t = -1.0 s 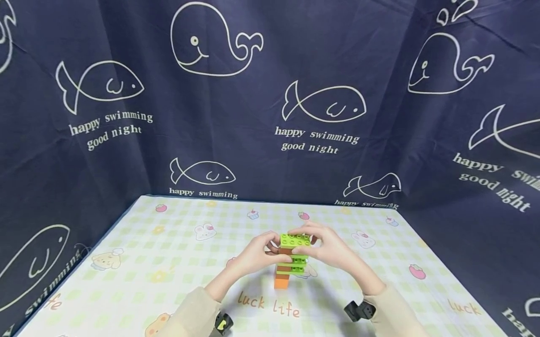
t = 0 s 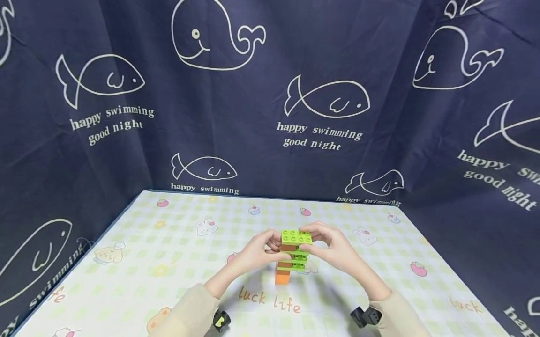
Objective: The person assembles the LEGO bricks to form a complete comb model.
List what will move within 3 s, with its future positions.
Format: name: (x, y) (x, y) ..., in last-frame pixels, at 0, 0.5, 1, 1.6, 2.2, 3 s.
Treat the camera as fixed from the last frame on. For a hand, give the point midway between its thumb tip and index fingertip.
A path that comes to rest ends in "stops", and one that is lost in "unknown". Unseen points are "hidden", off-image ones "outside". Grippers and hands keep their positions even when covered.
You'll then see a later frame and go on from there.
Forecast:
orange, brown and green LEGO comb: (289, 257) (289, 256) (282, 258) (279, 263) (277, 264) (276, 267)
left hand: (292, 251) (289, 248) (283, 241) (278, 244) (277, 240) (276, 245)
right hand: (306, 239) (307, 238) (300, 228) (292, 233) (291, 234) (290, 238)

